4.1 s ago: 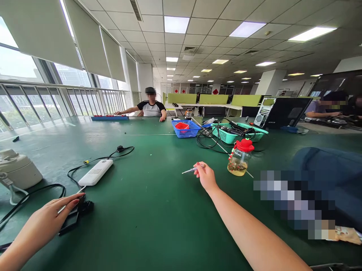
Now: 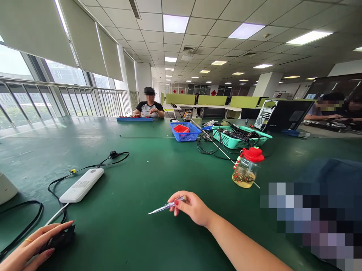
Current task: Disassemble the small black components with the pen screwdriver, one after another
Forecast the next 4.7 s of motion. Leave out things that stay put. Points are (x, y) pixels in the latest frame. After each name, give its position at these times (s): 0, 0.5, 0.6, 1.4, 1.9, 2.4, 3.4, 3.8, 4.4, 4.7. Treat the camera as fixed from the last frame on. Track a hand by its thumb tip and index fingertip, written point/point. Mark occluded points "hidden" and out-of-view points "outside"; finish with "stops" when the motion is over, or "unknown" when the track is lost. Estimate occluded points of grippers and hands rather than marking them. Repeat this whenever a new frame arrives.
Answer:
pen screwdriver: (169, 205) (189, 187) (193, 191) (191, 186) (184, 188) (201, 187) (193, 176) (193, 206) (182, 204) (180, 207)
small black component: hidden hidden (116, 220) (170, 190) (168, 190) (169, 190) (169, 191) stops
right hand: (174, 201)/(169, 204) (198, 176)/(193, 182) (197, 175)/(195, 184) (199, 173)/(195, 180) (191, 180)/(188, 185) (207, 169)/(206, 177) (200, 179)/(196, 175) (195, 186)/(194, 195) (184, 205)/(178, 204) (183, 210)/(177, 211)

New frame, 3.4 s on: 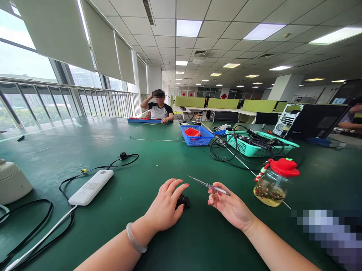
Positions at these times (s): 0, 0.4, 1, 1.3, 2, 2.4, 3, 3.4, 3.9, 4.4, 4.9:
pen screwdriver: (210, 187) (213, 225) (200, 222) (197, 226) (192, 227) (194, 225) (195, 223) (196, 221) (195, 221) (196, 218) (200, 208)
left hand: (180, 204)/(188, 186) (181, 206)/(188, 194) (180, 207)/(187, 195) (179, 207)/(187, 195) (179, 205)/(187, 194) (180, 206)/(186, 192) (179, 205)/(186, 191) (180, 205)/(186, 193) (179, 205)/(186, 192) (179, 205)/(185, 188) (179, 205)/(185, 184)
right hand: (220, 192)/(215, 186) (216, 201)/(213, 211) (202, 224)/(195, 222) (200, 230)/(194, 230) (195, 237)/(190, 233) (197, 232)/(191, 230) (198, 230)/(192, 229) (199, 228)/(193, 227) (198, 224)/(191, 225) (200, 222)/(192, 222) (203, 212)/(197, 211)

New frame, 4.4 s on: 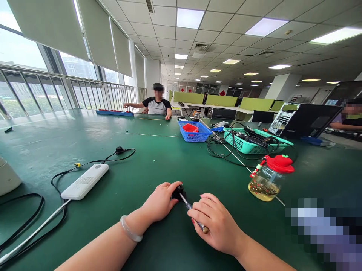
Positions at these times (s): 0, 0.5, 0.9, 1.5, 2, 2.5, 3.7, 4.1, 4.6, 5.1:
pen screwdriver: (193, 212) (196, 203) (201, 199) (198, 203) (201, 197) (201, 200) (206, 195) (205, 193) (208, 195) (204, 194)
left hand: (175, 200)/(182, 184) (175, 200)/(182, 180) (177, 200)/(182, 183) (177, 200)/(181, 189) (177, 199)/(182, 188) (177, 198)/(182, 188) (168, 186)/(174, 176) (169, 189)/(171, 184) (172, 188)/(173, 181) (172, 190)/(174, 183)
right hand: (196, 216)/(189, 216) (200, 207)/(193, 206) (205, 200)/(199, 200) (202, 203)/(196, 203) (202, 196)/(197, 198) (205, 198)/(199, 200) (210, 197)/(204, 196) (207, 195)/(202, 194) (209, 194)/(206, 198) (205, 195)/(202, 197)

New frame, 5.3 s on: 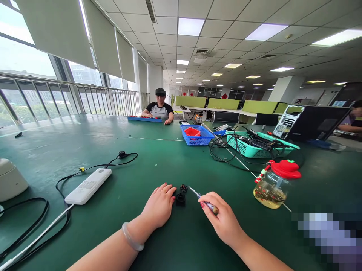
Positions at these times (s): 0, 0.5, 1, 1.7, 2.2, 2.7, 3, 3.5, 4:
pen screwdriver: (203, 200) (203, 198) (201, 197) (201, 204) (203, 197) (198, 202) (211, 197) (205, 199) (206, 201)
small black component: (180, 199) (180, 200) (179, 198) (175, 198) (175, 198) (176, 199) (175, 198) (162, 211) (70, 239)
left hand: (174, 196)/(176, 189) (176, 195)/(177, 188) (182, 200)/(182, 188) (179, 201)/(176, 197) (181, 203)/(180, 184) (180, 201)/(179, 184) (179, 199)/(179, 195) (167, 217)/(165, 209) (81, 241)/(84, 226)
right hand: (204, 202)/(199, 203) (203, 201)/(198, 201) (202, 201)/(196, 199) (202, 206)/(197, 207) (206, 200)/(200, 199) (200, 203)/(194, 202) (215, 191)/(208, 198) stops

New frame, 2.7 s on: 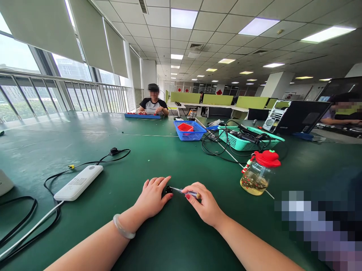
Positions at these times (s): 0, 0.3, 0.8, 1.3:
pen screwdriver: (186, 193) (198, 187) (194, 189) (194, 191)
small black component: (166, 191) (166, 190) (152, 203) (60, 234)
left hand: (170, 193)/(170, 177) (170, 191)/(170, 188) (157, 208)/(156, 201) (71, 235)/(75, 221)
right hand: (187, 193)/(183, 193) (202, 182)/(196, 188) stops

